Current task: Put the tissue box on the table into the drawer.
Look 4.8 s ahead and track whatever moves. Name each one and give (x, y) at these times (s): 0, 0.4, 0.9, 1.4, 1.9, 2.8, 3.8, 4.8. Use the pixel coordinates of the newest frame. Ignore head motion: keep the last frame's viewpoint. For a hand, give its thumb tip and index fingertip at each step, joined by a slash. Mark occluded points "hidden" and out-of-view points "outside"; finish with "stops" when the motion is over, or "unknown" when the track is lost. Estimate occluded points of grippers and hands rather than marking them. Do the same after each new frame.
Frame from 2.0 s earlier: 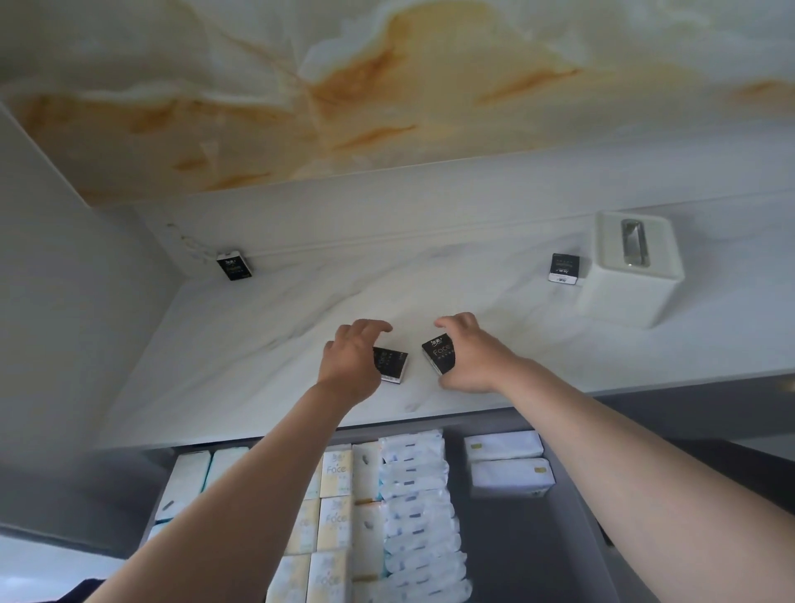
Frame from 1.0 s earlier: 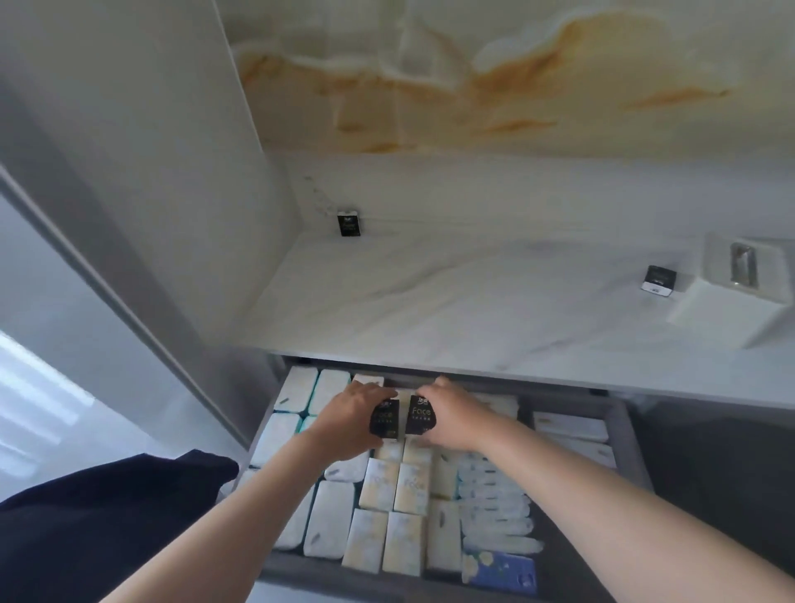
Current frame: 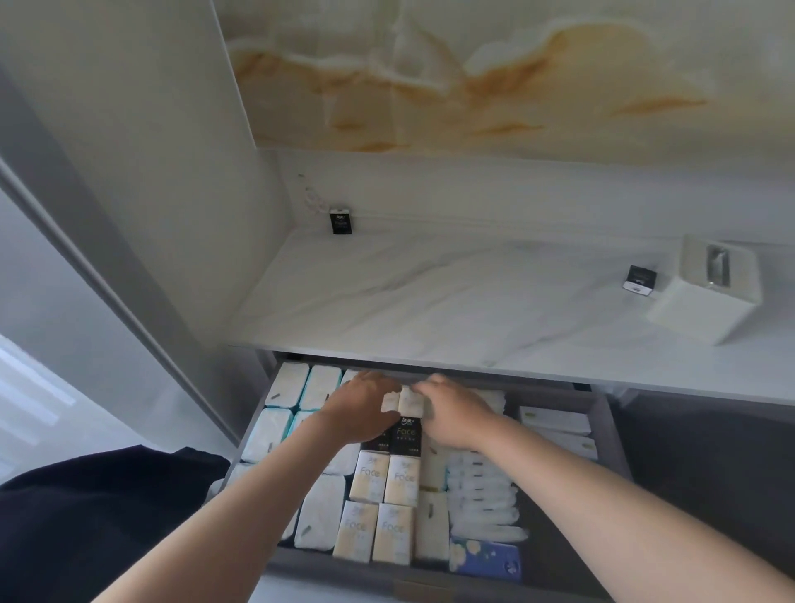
small black tissue pack: (640, 280) (640, 280) (646, 273) (555, 283) (463, 277) (397, 257) (410, 360) (411, 399)
small black tissue pack: (340, 221) (340, 221) (340, 221) (340, 221) (340, 221) (347, 220) (381, 359) (383, 395)
left hand: (399, 410)/(404, 383) (521, 318)/(520, 300) (586, 290)/(588, 268) (539, 296)/(545, 261) (454, 286)/(456, 271) (356, 219)/(342, 213) (389, 367)/(383, 349) (385, 392)/(386, 377)
right hand: (425, 417)/(409, 386) (563, 311)/(552, 289) (611, 296)/(627, 273) (556, 291)/(570, 277) (467, 287)/(461, 279) (399, 266)/(393, 248) (412, 377)/(403, 352) (425, 403)/(404, 384)

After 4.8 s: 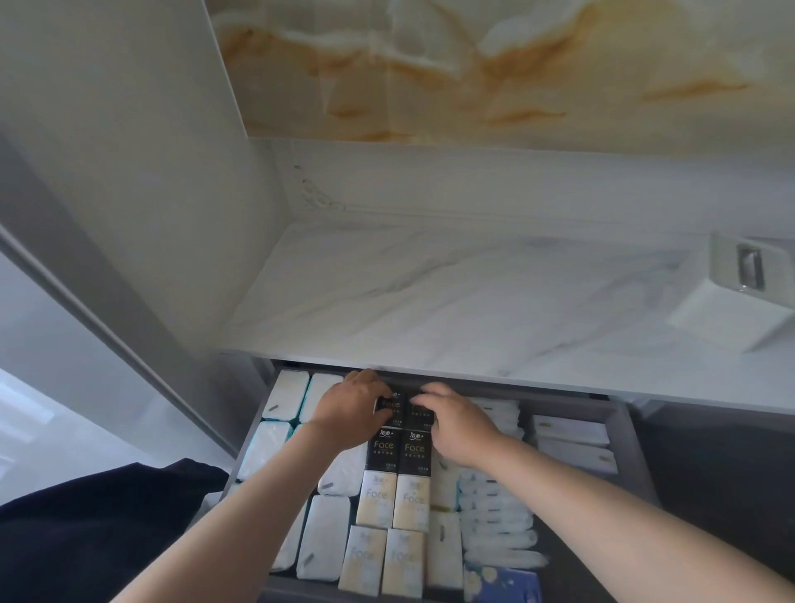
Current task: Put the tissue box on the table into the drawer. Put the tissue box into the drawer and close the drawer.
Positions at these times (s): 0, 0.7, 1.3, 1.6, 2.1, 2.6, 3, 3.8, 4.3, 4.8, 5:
cream plastic tissue box: (738, 288) (738, 288) (682, 277) (627, 293) (582, 323) (614, 390) (663, 520) (636, 566) (652, 564) (656, 575) (656, 575)
left hand: (392, 406)/(392, 388) (640, 312)/(634, 291) (670, 289)/(651, 276) (610, 290)/(591, 253) (578, 296)/(534, 274) (592, 360)/(558, 308) (620, 482)/(585, 418) (570, 511)/(562, 500) (570, 492)/(564, 462) (583, 526)/(580, 472) (577, 528)/(573, 472)
right hand: (435, 418)/(411, 396) (692, 305)/(663, 283) (722, 319)/(674, 283) (673, 298)/(654, 275) (604, 317)/(617, 284) (627, 398)/(634, 348) (666, 543)/(657, 424) (624, 534)/(638, 472) (637, 509)/(605, 474) (636, 541)/(592, 484) (596, 511)/(566, 476)

